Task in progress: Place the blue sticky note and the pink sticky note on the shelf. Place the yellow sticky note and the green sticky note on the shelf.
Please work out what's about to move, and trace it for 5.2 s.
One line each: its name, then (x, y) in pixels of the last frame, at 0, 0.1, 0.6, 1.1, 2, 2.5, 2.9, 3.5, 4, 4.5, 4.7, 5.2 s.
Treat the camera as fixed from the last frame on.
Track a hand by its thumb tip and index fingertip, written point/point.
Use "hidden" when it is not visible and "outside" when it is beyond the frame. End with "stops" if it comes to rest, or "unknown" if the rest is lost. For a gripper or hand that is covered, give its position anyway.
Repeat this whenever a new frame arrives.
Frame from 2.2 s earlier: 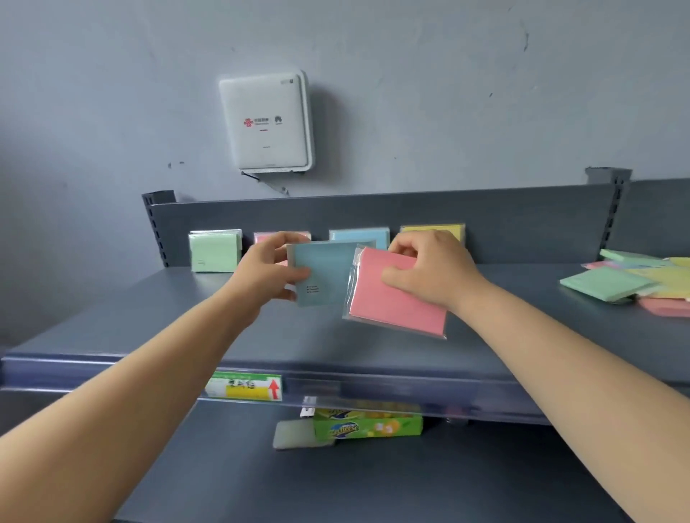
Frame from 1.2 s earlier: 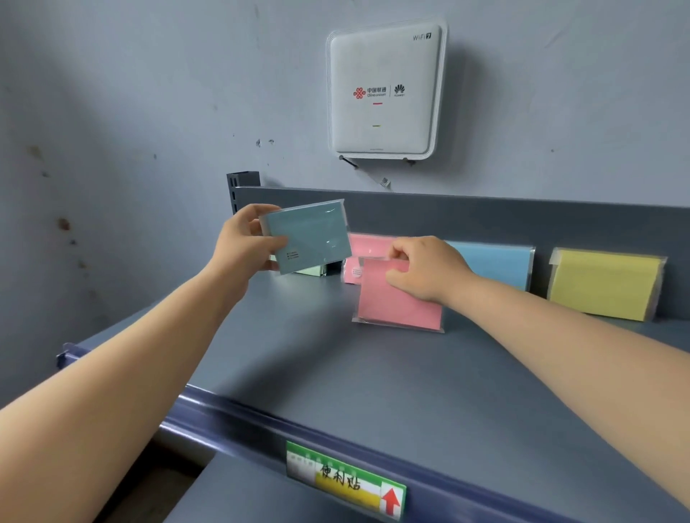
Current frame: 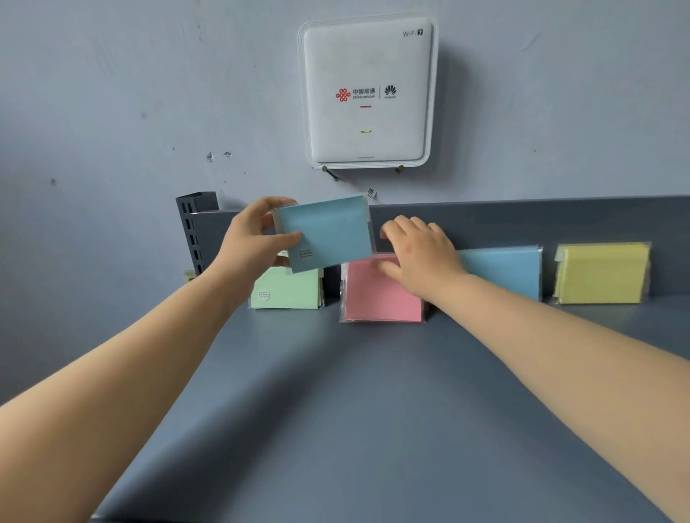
blue sticky note pack: (325, 233) (347, 237) (511, 287) (504, 284) (499, 277) stops
pink sticky note pack: (382, 289) (402, 315) (402, 315) (402, 315) (387, 332) (388, 290) (385, 282) stops
left hand: (297, 234)/(297, 205) (318, 238)/(321, 210) (488, 286)/(492, 261) (482, 276)/(473, 244) (365, 343)/(344, 348) (368, 313)/(351, 285) (366, 303)/(343, 284) (370, 322)/(363, 303) (640, 345)/(611, 315) outside outside outside
right hand: (375, 258)/(386, 230) (393, 261)/(401, 220) (535, 304)/(542, 252) (537, 283)/(543, 248) (402, 338)/(443, 335) (406, 312)/(429, 284) (410, 300)/(430, 272) (431, 327)/(452, 316) outside outside outside outside

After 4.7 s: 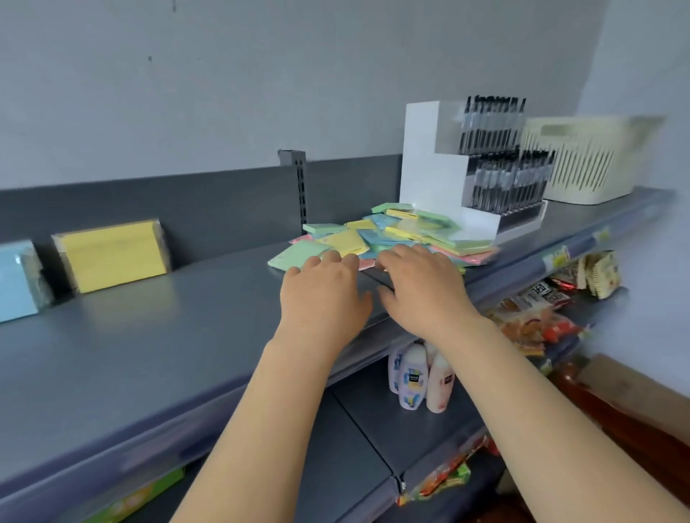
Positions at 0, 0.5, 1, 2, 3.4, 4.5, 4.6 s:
yellow sticky note pack: hidden (437, 237) (446, 243) (410, 240) (125, 259) (134, 251) (134, 251)
green sticky note pack: hidden (451, 232) (453, 237) (445, 225) (179, 281) (67, 289) (12, 301)
left hand: (370, 278)/(355, 253) (438, 247)/(423, 232) (467, 240)/(428, 233) (403, 254)/(388, 222) (75, 259)/(70, 243) (19, 286)/(8, 266) outside
right hand: (375, 275)/(373, 255) (463, 236)/(461, 228) (455, 233)/(442, 216) (440, 219)/(443, 202) (163, 263)/(159, 246) (52, 272)/(54, 243) outside

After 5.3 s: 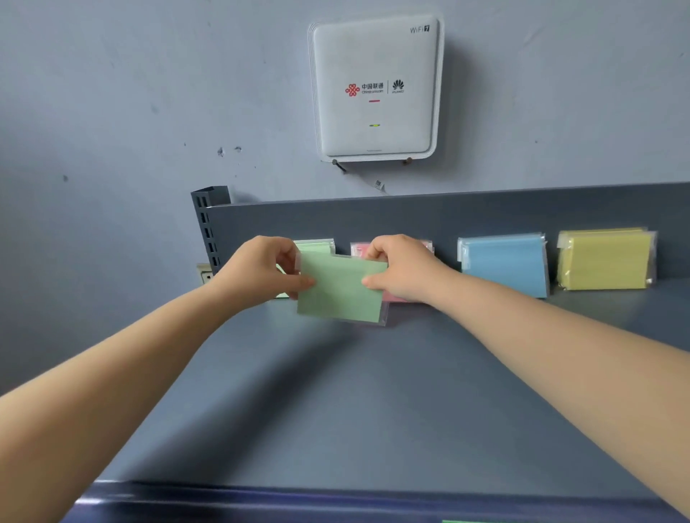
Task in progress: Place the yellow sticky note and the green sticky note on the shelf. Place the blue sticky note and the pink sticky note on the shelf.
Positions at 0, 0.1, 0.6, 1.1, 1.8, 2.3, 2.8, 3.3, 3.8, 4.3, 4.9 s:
green sticky note pack: (342, 288) (323, 287) (293, 273) (290, 264) stops
left hand: (310, 282)/(296, 278) (292, 283)/(277, 280) (267, 271)/(250, 272) (271, 259)/(264, 242) (677, 318)/(656, 282) outside outside outside outside outside outside
right hand: (364, 276)/(362, 259) (345, 274)/(343, 260) (312, 260)/(309, 243) (324, 256)/(323, 238) outside outside outside outside outside outside outside

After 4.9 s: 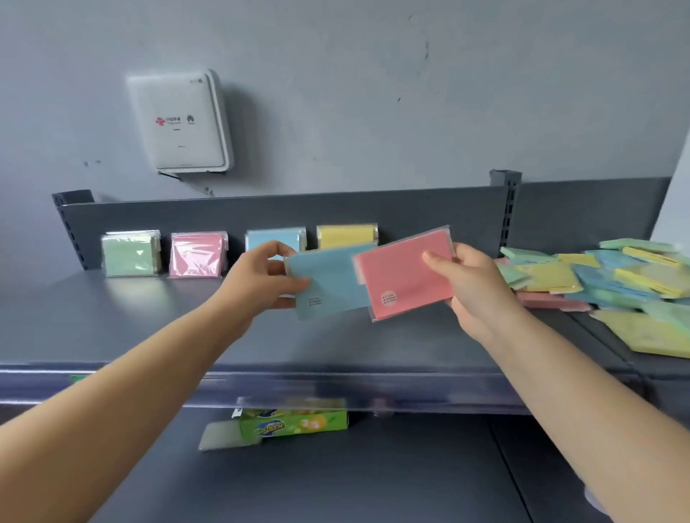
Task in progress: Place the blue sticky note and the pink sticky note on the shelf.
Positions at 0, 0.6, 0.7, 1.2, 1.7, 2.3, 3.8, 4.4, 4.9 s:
blue sticky note pack: (329, 281) (143, 270) (122, 267) (75, 253) (83, 246) (142, 256) (270, 290) stops
pink sticky note pack: (406, 274) (220, 265) (203, 262) (172, 268) (179, 256) (167, 288) stops
left hand: (308, 280)/(299, 263) (134, 272)/(117, 258) (112, 269)/(96, 256) (71, 260)/(53, 249) (80, 251)/(63, 241) (134, 259)/(121, 245) (216, 250)/(219, 239) (301, 309)/(307, 287) (498, 320)/(487, 298)
right hand: (422, 253)/(419, 251) (247, 251)/(244, 245) (231, 260)/(227, 248) (201, 272)/(209, 262) (208, 261)/(230, 249) (210, 260)/(221, 237) (268, 255)/(271, 245) (348, 322)/(357, 304) (542, 325)/(545, 305)

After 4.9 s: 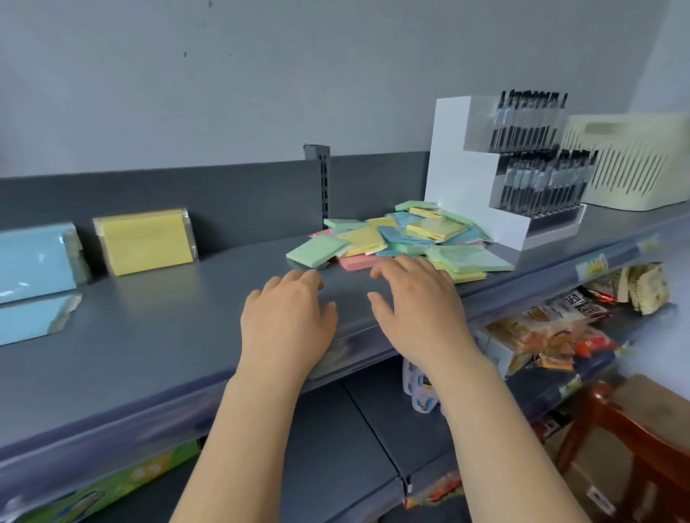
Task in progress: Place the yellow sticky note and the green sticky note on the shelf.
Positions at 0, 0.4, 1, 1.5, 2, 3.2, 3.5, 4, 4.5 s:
yellow sticky note pack: (464, 274) (464, 274) (440, 273) (429, 267) (319, 273) (141, 249) (155, 243) stops
green sticky note pack: (469, 258) (469, 258) (465, 257) (469, 247) (378, 265) (180, 274) (179, 280) (168, 272) outside
left hand: (333, 288)/(321, 269) (428, 264)/(411, 254) (443, 273)/(405, 278) (420, 258)/(400, 229) (295, 268)/(299, 244) (104, 250)/(96, 234) (117, 235)/(109, 222) (101, 225)/(87, 211) outside
right hand: (369, 284)/(369, 265) (457, 261)/(457, 251) (457, 254)/(484, 239) (474, 244)/(499, 212) (388, 254)/(393, 237) (219, 268)/(217, 247) (220, 277)/(215, 257) (216, 272)/(210, 251) (11, 325)/(0, 289)

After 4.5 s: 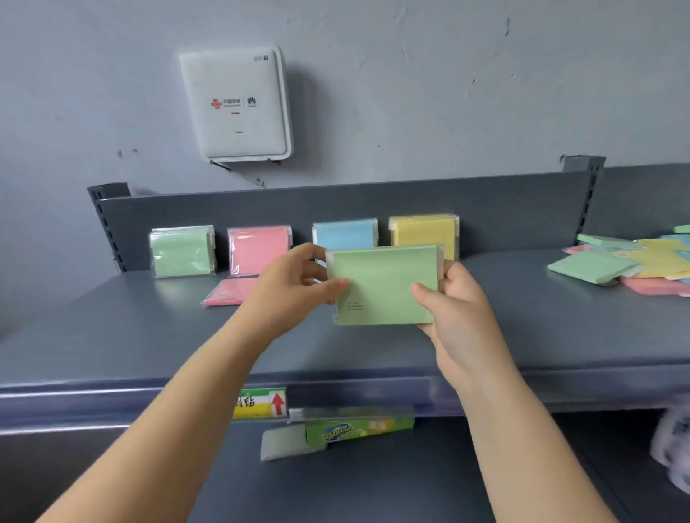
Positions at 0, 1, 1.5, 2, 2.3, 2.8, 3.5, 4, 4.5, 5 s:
blue sticky note pack: (354, 290) (354, 290) (354, 290) (354, 290) (354, 290) (354, 290) (354, 290) (350, 289) (347, 258) (339, 246)
pink sticky note pack: (230, 291) (230, 291) (230, 291) (230, 291) (230, 291) (248, 297) (250, 253) (261, 283) stops
green sticky note pack: (385, 285) (173, 291) (163, 263) (171, 258) stops
left hand: (347, 279)/(341, 268) (137, 287)/(136, 283) (132, 259)/(135, 261) (141, 263)/(136, 254) (187, 259)/(182, 255) (230, 303)/(231, 282) (233, 250)/(231, 231) (313, 286)/(309, 275) (324, 265)/(313, 237) (307, 243)/(297, 222)
right hand: (409, 286)/(405, 260) (224, 291)/(225, 280) (212, 268)/(203, 260) (211, 259)/(208, 253) (217, 257)/(233, 250) (254, 301)/(285, 283) (269, 259)/(288, 228) (343, 282)/(358, 268) (354, 269)/(372, 235) (352, 248)/(365, 212)

